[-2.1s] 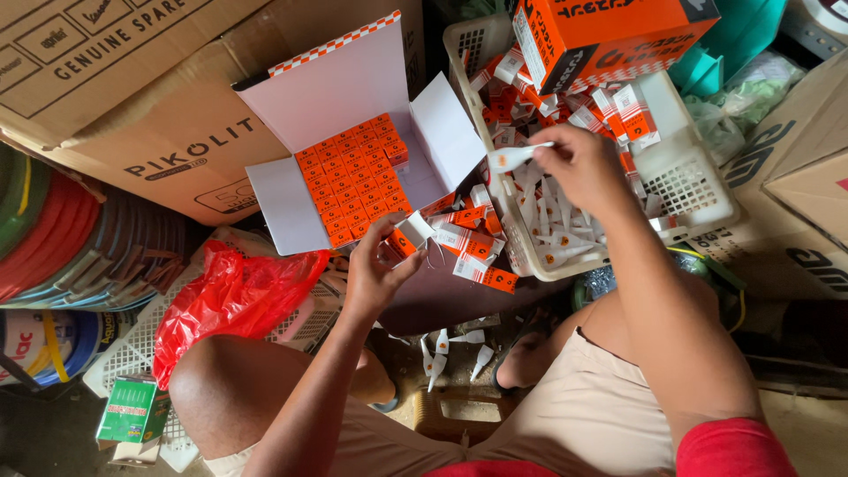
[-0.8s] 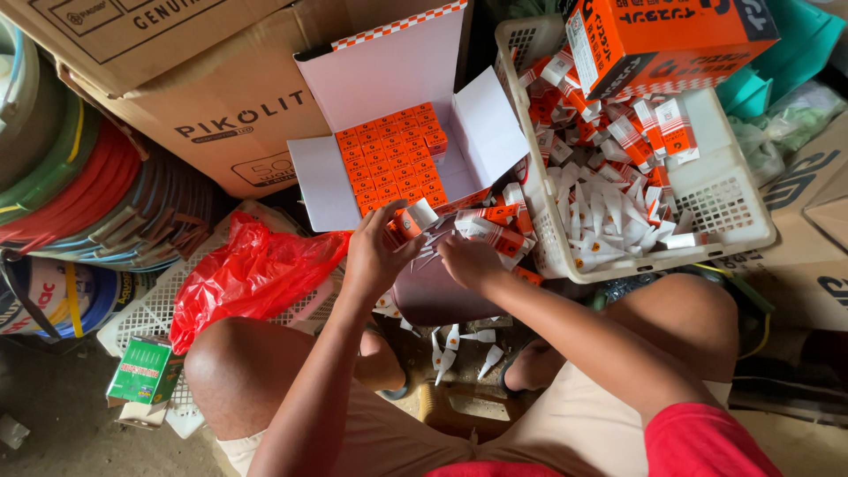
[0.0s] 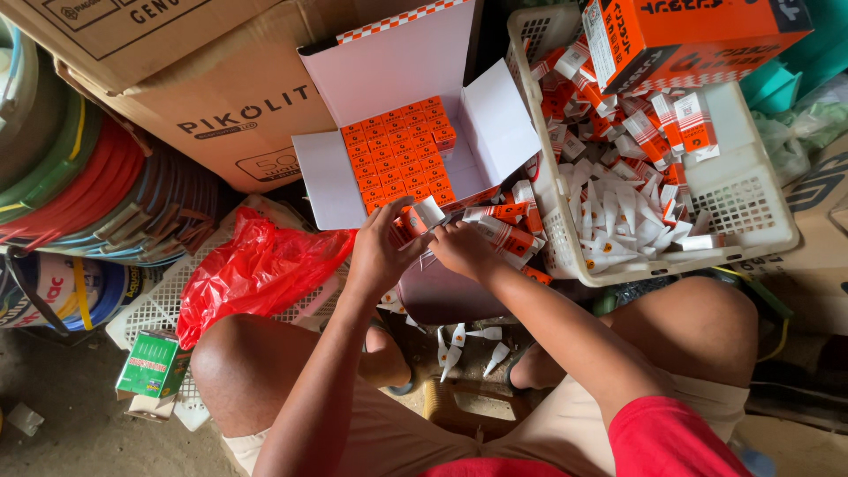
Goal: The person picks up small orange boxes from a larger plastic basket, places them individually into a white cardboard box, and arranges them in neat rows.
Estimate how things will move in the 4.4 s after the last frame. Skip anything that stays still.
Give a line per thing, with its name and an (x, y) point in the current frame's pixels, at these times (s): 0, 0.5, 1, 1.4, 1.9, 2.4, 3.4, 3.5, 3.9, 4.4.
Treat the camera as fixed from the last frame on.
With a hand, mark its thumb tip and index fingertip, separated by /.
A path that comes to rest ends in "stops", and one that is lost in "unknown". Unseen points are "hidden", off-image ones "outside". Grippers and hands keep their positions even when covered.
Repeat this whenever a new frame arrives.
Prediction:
small orange and white glue box: (420, 217) (421, 219) (436, 228) (456, 240) (458, 239) (441, 225) (439, 221) (439, 221) (439, 217) (449, 228)
left hand: (432, 238)/(412, 197) (431, 241)/(416, 198) (444, 249)/(436, 206) (464, 259)/(462, 215) (469, 255)/(465, 215) (455, 243)/(437, 204) (451, 237)/(435, 198) (451, 237)/(435, 199) (447, 235)/(431, 197) (467, 241)/(450, 201)
right hand: (441, 243)/(444, 245) (445, 237)/(446, 238) (481, 209)/(470, 202) (486, 225)/(470, 214) (481, 222)/(471, 208) (458, 243)/(461, 245) (455, 245)/(460, 246) (456, 245)/(460, 247) (450, 226)/(455, 214) (464, 214)/(459, 208)

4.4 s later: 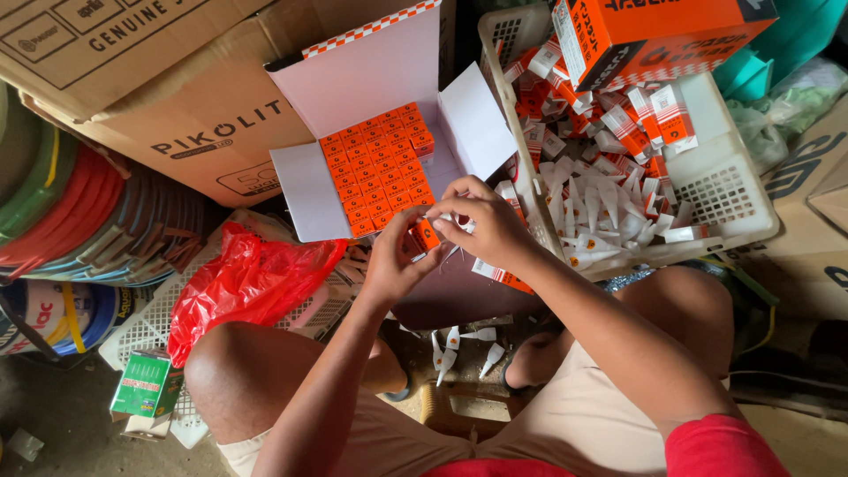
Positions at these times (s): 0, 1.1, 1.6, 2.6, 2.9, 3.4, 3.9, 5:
small orange and white glue box: (425, 235) (437, 230) (434, 228) (432, 222) (441, 173) (426, 147) (423, 146) (429, 152)
left hand: (444, 247)/(426, 208) (452, 249)/(437, 213) (451, 243)/(425, 209) (441, 239)/(426, 205) (420, 233)/(391, 191) (424, 252)/(391, 200) (419, 250)/(388, 200) (432, 262)/(415, 222)
right hand: (438, 221)/(433, 215) (450, 226)/(454, 217) (452, 225)/(439, 210) (439, 229)/(443, 208) (453, 184)/(453, 161) (435, 155)/(435, 141) (430, 163)/(436, 141) (491, 231)/(489, 226)

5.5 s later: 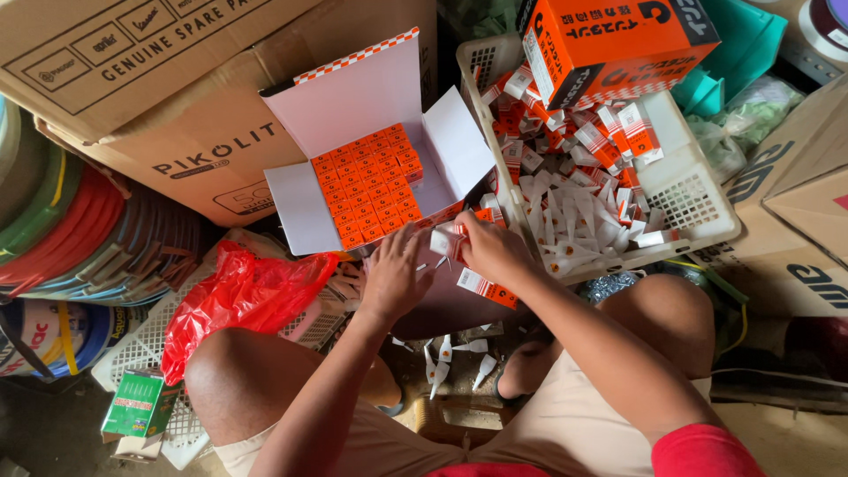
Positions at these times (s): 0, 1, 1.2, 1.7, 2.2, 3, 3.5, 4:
small orange and white glue box: (449, 241) (439, 249) (435, 251) (434, 259) (442, 250) (420, 238) stops
left hand: (434, 273)/(427, 233) (442, 265)/(436, 246) (432, 246)/(435, 251) (416, 239)/(424, 237) (453, 274)/(438, 233) (431, 260)/(414, 224) (423, 255)/(405, 222) (428, 254)/(412, 221)
right hand: (467, 250)/(460, 228) (452, 268)/(434, 233) (445, 269)/(430, 228) (445, 271)/(437, 243) (455, 266)/(457, 235) (533, 198)/(534, 181) (543, 236)/(558, 231) (535, 247)/(543, 226)

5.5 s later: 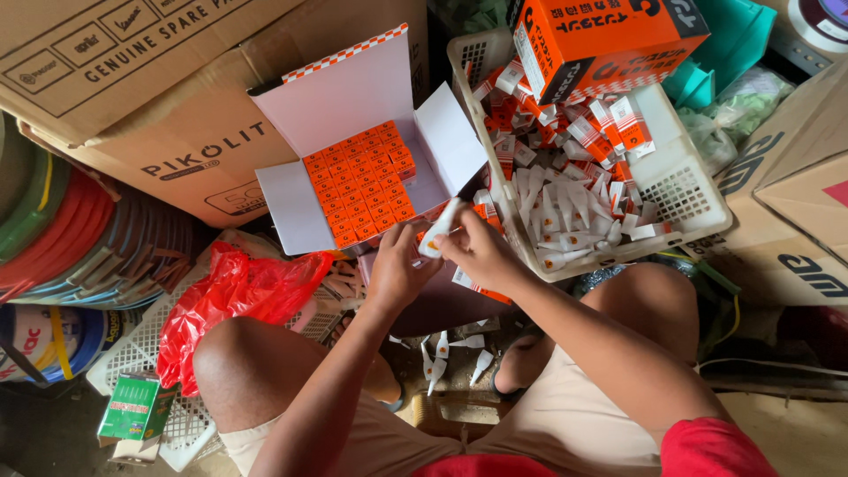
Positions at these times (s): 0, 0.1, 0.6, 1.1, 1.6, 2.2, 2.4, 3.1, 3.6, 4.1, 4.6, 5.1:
small orange and white glue box: (420, 242) (422, 242) (418, 237) (411, 239) (386, 233) (380, 229) (380, 228) (387, 227) (405, 242) (416, 243) (417, 234) (418, 246)
white glue tube: (440, 229) (447, 224) (445, 222) (427, 233) (403, 223) hidden hidden hidden hidden hidden hidden hidden
thin clear nozzle tip: hidden hidden hidden hidden hidden hidden hidden (411, 240) (408, 218) (419, 221) hidden hidden
left hand: (442, 258)/(428, 226) (441, 255)/(427, 224) (434, 247)/(416, 219) (416, 256)/(406, 222) (397, 249)/(383, 214) (388, 245)/(371, 212) (388, 246)/(373, 213) (396, 244)/(379, 210) (418, 257)/(406, 223) (432, 258)/(416, 223) (427, 253)/(407, 220) (436, 265)/(424, 226)
right hand: (437, 238)/(439, 229) (442, 235)/(446, 216) (440, 232)/(448, 219) (432, 237)/(428, 228) (410, 228)/(404, 218) (417, 270)/(419, 273) (419, 269)/(423, 272) (418, 251)/(419, 251) (423, 222)/(422, 216) (422, 226)/(417, 214) (441, 242)/(418, 208) (434, 238)/(425, 211)

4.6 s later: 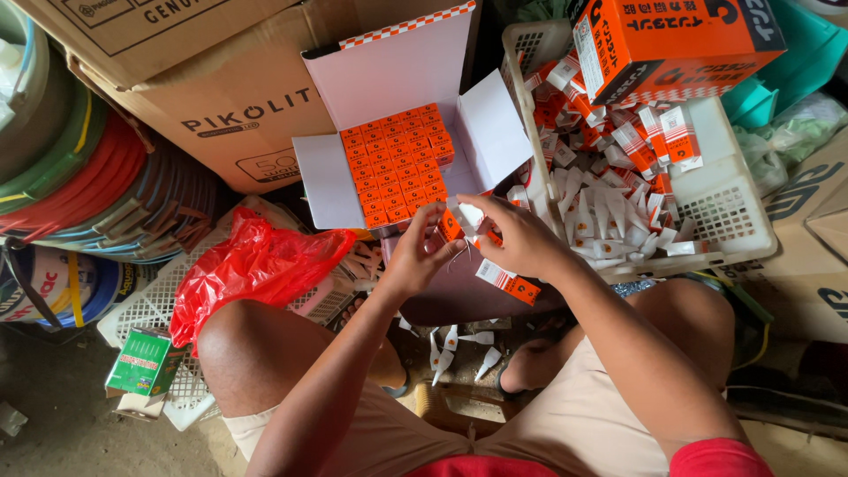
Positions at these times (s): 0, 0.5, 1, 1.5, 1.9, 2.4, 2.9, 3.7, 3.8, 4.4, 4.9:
small orange and white glue box: (457, 223) (458, 235) (451, 228) (451, 227) (436, 215) (420, 209) (422, 209) (422, 209) (420, 209) (417, 208) (410, 210)
small orange and white glue box: (494, 251) (494, 251) (494, 251) (494, 251) (494, 251) hidden hidden hidden (471, 291) stops
left hand: (464, 243)/(446, 208) (475, 256)/(466, 215) (466, 247)/(446, 205) (469, 246)/(449, 209) (450, 234)/(430, 196) (433, 226)/(414, 187) (435, 225)/(417, 185) (433, 226)/(416, 185) (432, 225)/(415, 184) (428, 223)/(410, 184) (412, 219)/(420, 206)
right hand: (482, 234)/(462, 196) (475, 228)/(468, 200) (464, 221)/(463, 211) (465, 223)/(459, 211) (479, 211)/(473, 198) (477, 226)/(470, 209) (478, 218)/(479, 220) (437, 263)/(441, 254) (452, 243)/(454, 239) (474, 228)/(478, 227) (478, 229)/(482, 230)

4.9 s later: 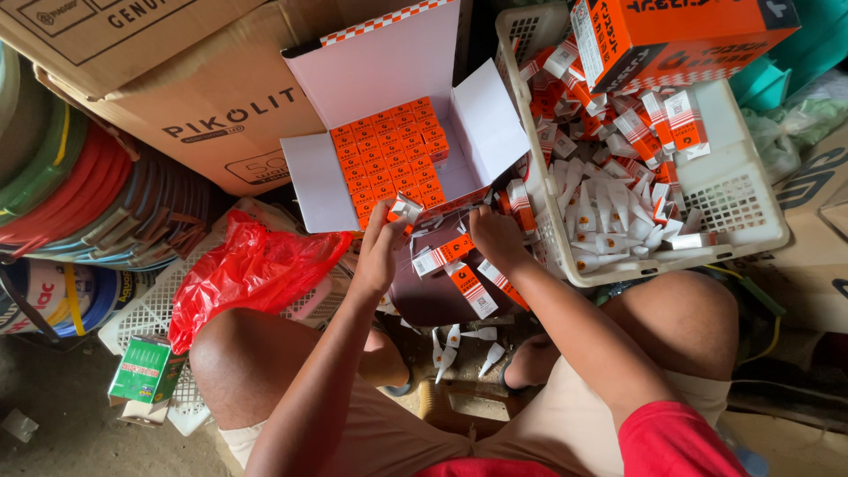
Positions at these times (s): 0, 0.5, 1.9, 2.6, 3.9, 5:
small orange and white glue box: (403, 213) (407, 220) (423, 224) (422, 232) (437, 222) (444, 155)
thin clear nozzle tip: (474, 208) (470, 185) (437, 214) hidden hidden hidden
left hand: (404, 223)/(413, 209) (409, 216)/(414, 224) (404, 210)/(428, 230) (411, 217)/(435, 222) (423, 215)/(426, 218) (425, 251)/(396, 206)
right hand: (477, 226)/(481, 226) (467, 189)/(463, 195) (453, 228)/(440, 219) (433, 226)/(417, 209) (441, 233)/(438, 206) (450, 166)/(456, 146)

